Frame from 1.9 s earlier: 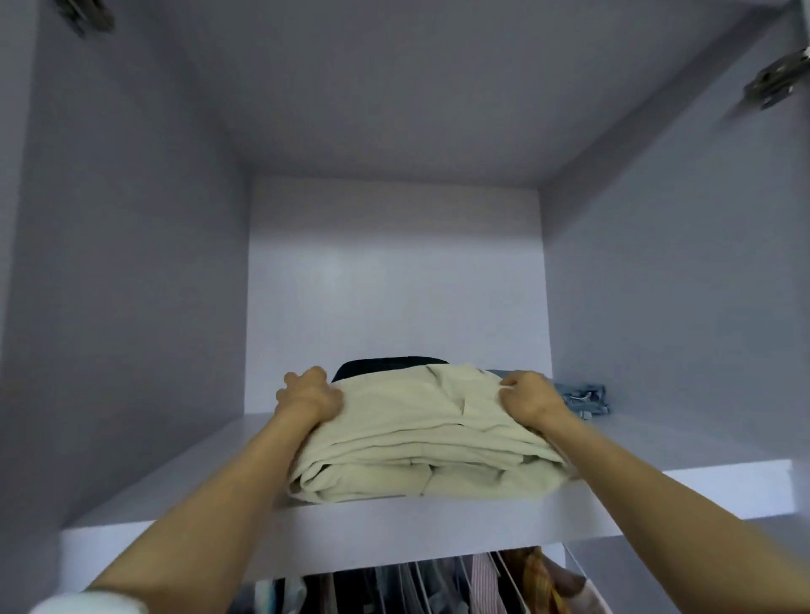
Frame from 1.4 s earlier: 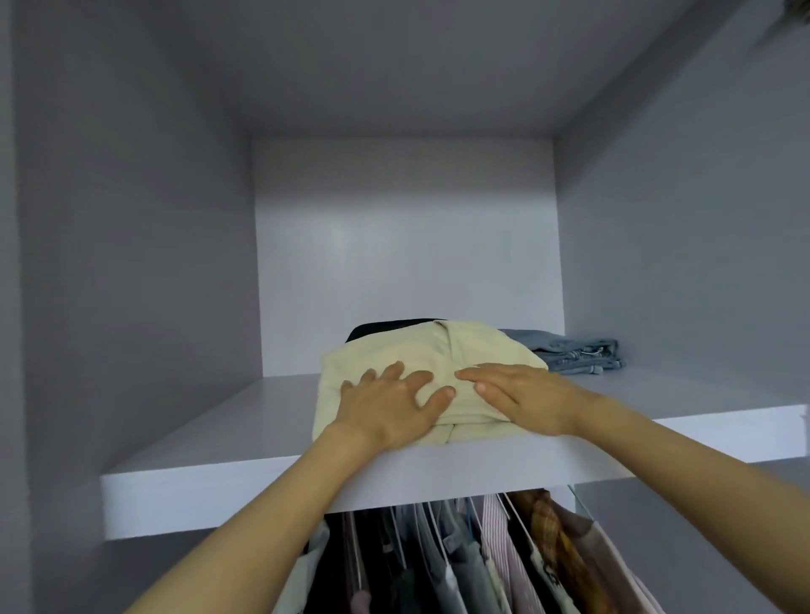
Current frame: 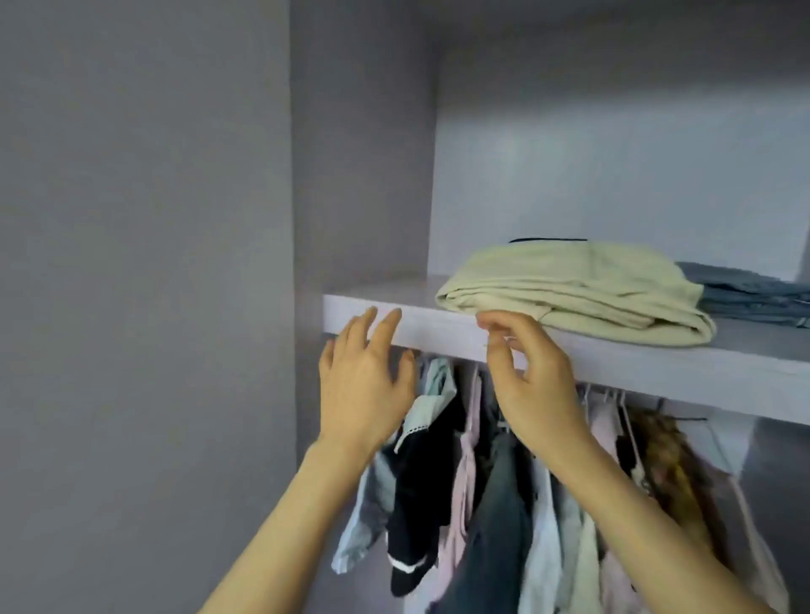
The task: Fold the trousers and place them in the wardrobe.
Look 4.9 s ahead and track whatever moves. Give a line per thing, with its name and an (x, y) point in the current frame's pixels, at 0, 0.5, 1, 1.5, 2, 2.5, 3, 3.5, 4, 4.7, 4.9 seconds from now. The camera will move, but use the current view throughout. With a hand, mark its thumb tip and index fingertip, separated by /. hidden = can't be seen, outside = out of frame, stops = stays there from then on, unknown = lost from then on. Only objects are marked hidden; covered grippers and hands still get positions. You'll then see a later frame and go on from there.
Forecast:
left hand: (403, 355)/(392, 310) outside unknown
right hand: (489, 337)/(467, 319) outside unknown

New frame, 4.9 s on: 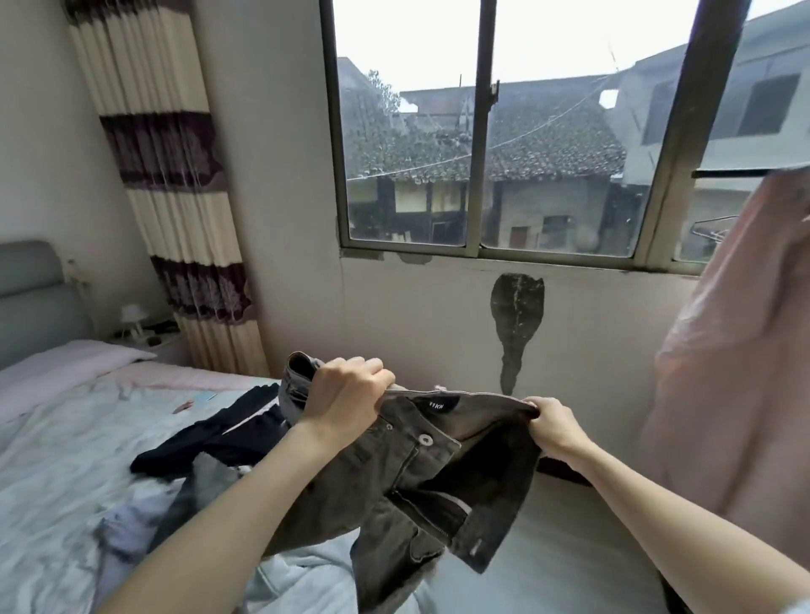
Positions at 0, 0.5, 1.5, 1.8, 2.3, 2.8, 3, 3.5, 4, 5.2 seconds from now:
camouflage cargo trousers: (386, 487) outside outside outside outside outside outside outside outside outside
left hand: (369, 404)/(375, 397) outside/(778, 481) outside outside outside outside outside outside outside/(763, 535) outside
right hand: (533, 420)/(506, 415) outside outside outside outside outside outside outside outside outside

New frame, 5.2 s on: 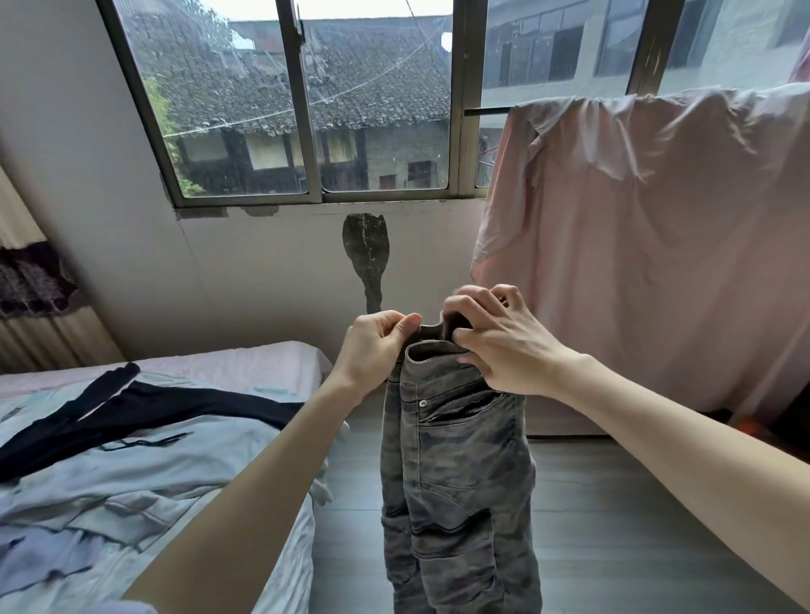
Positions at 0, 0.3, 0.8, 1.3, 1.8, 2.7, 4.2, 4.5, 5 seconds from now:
camouflage cargo trousers: (462, 487) (457, 486) (423, 484) (406, 467) (428, 464) (461, 411) outside outside outside
left hand: (418, 315)/(423, 333) (431, 320)/(435, 340) (418, 328)/(417, 324) (383, 322)/(387, 322) (386, 307)/(383, 315) (406, 246)/(416, 249) outside outside outside
right hand: (463, 363)/(465, 351) (464, 356)/(461, 348) (438, 336)/(444, 321) (452, 337)/(460, 333) (454, 305)/(454, 306) (406, 389)/(455, 347) outside outside outside

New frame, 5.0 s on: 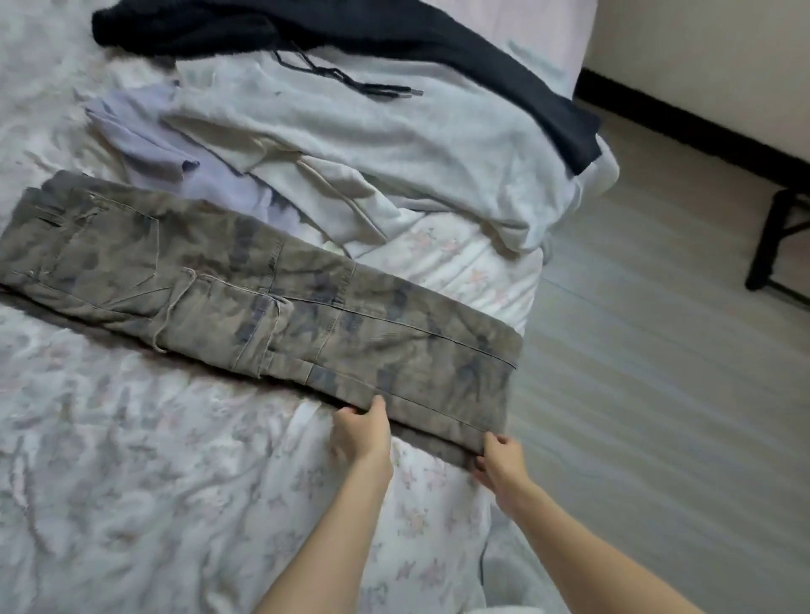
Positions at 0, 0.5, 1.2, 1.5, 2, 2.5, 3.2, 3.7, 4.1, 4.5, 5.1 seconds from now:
camouflage cargo trousers: (259, 317) (312, 322) (312, 324) (331, 328) (270, 302) (263, 309) (306, 289) (175, 256) (117, 249) (154, 259) (189, 280)
left hand: (382, 393)/(377, 414) (381, 395)/(381, 418) (384, 420)/(348, 418) (421, 407)/(382, 372) (286, 330)/(340, 337) (352, 371)/(344, 368) (322, 330)/(329, 332) outside outside (42, 250)/(0, 245) (238, 311)/(213, 309)
right hand: (482, 433)/(478, 444) (507, 454)/(511, 441) (525, 448)/(515, 439) (577, 402)/(580, 399) (417, 401)/(405, 365) (464, 315)/(458, 297) (389, 240)/(384, 240) (70, 107)/(81, 113) (32, 132)/(42, 135) (83, 195)/(54, 185) (270, 285)/(249, 279)

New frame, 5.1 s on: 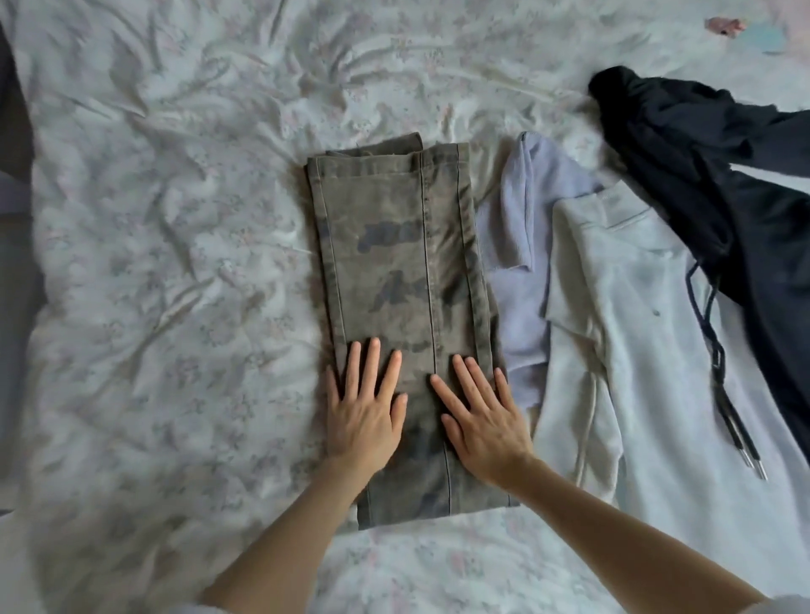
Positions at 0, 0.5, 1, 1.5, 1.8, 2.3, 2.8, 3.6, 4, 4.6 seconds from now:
camouflage cargo trousers: (408, 323) (405, 327) (410, 335) (430, 453) outside (464, 582) (448, 533) (397, 466) (385, 485) (422, 444)
left hand: (403, 395)/(391, 358) (412, 473)/(393, 436) (393, 454)/(335, 428) (379, 578)/(347, 513) outside outside outside (308, 433)/(321, 423) (299, 547)/(334, 490) (358, 421)/(352, 396)
right hand: (445, 412)/(438, 376) (457, 477)/(451, 438) (478, 460)/(509, 412) (518, 568)/(509, 512) outside outside/(545, 608) (539, 553)/(545, 574) (470, 534)/(444, 467) (478, 567)/(472, 531) (505, 492)/(512, 476)

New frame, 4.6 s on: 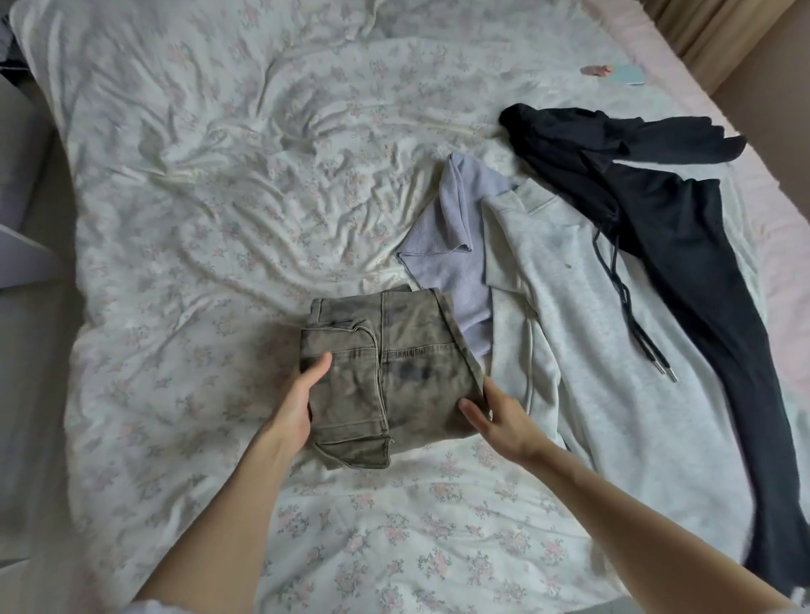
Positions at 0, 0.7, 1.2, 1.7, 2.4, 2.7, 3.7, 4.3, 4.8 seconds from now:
camouflage cargo trousers: (390, 373) (391, 373) (385, 373) (395, 379) (392, 386) (402, 391) outside hidden hidden
left hand: (335, 348)/(335, 354) (337, 386)/(325, 401) (366, 354)/(352, 303) (391, 344)/(373, 292) (380, 329)/(355, 315) (359, 374)/(335, 374) outside unknown
right hand: (457, 400)/(466, 394) (460, 383)/(470, 394) (408, 413)/(411, 365) (394, 417)/(396, 394) (440, 402)/(488, 387) (457, 374)/(491, 339) (276, 556)/(338, 398) unknown

